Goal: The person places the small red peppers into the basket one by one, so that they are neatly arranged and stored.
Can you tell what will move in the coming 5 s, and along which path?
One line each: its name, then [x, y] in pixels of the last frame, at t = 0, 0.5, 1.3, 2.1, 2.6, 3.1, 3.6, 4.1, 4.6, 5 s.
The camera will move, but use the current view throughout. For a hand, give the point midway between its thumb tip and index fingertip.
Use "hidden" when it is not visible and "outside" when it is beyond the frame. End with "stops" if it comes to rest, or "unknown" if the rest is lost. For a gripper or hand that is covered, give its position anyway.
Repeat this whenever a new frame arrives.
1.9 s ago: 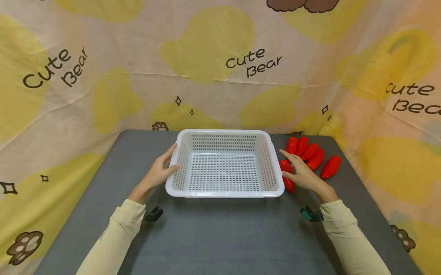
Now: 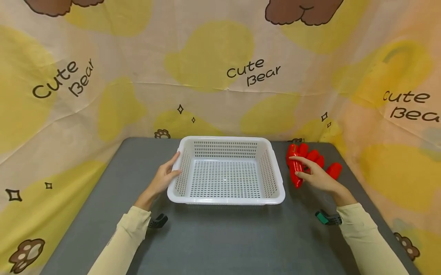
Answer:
small red pepper: [296, 172] [286, 157] [255, 147] [225, 149] [209, 155] [203, 161] [196, 169] [194, 172] [194, 176] [193, 176]
right hand: [290, 166] [281, 152] [252, 142] [221, 146] [205, 152] [198, 156] [191, 164] [190, 167] [190, 171] [190, 171]

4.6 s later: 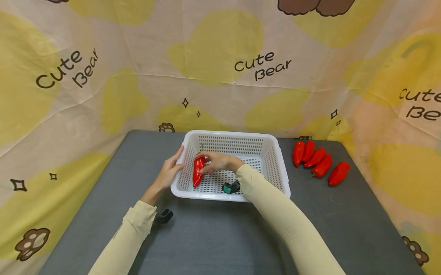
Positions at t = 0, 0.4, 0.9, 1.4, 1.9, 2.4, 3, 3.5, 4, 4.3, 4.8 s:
right hand: [194, 167] [194, 167] [195, 163] [202, 152] [220, 148] [251, 140] [278, 134] [290, 135] [293, 140] [293, 143] [290, 147]

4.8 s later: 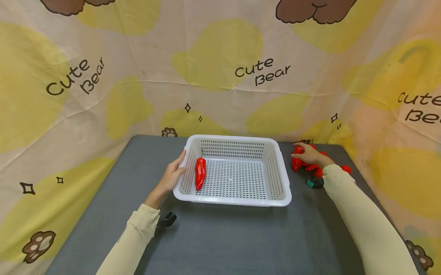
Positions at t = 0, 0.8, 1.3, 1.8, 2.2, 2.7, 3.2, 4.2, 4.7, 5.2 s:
small red pepper: [297, 159] [295, 162] [295, 161] [299, 150] [295, 146] [274, 143] [255, 148] [235, 154] [224, 157] [218, 162]
right hand: [291, 150] [289, 157] [291, 157] [294, 142] [290, 137] [269, 137] [251, 142] [230, 148] [220, 151] [213, 157]

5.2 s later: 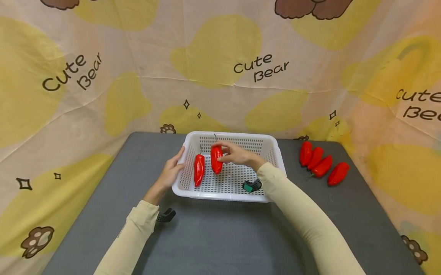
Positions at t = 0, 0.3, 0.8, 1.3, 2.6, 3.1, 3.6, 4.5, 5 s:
small red pepper: [216, 159] [215, 163] [213, 168] [210, 171] stops
right hand: [212, 154] [210, 158] [209, 164] [205, 168] [209, 158] [221, 150] [246, 146] [290, 146] [309, 149]

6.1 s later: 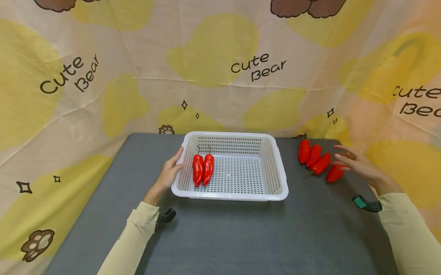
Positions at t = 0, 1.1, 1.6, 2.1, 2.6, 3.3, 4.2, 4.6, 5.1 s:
small red pepper: [336, 172] [336, 172] [336, 172] [338, 173] [338, 168] [337, 161] [315, 146] [299, 142] [275, 137]
right hand: [332, 152] [334, 163] [334, 167] [335, 167] unknown

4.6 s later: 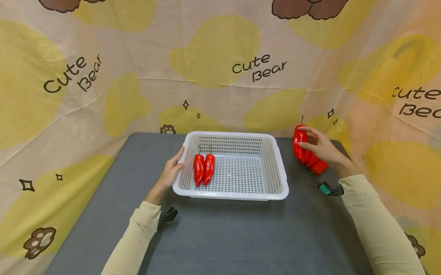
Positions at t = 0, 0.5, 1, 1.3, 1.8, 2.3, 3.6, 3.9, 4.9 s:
small red pepper: [300, 142] [275, 137] [255, 140] [247, 140] [233, 150] [224, 161] [219, 170] stops
right hand: [297, 135] [271, 132] [251, 135] [242, 135] [227, 146] [218, 156] [215, 161] [219, 156] [241, 144]

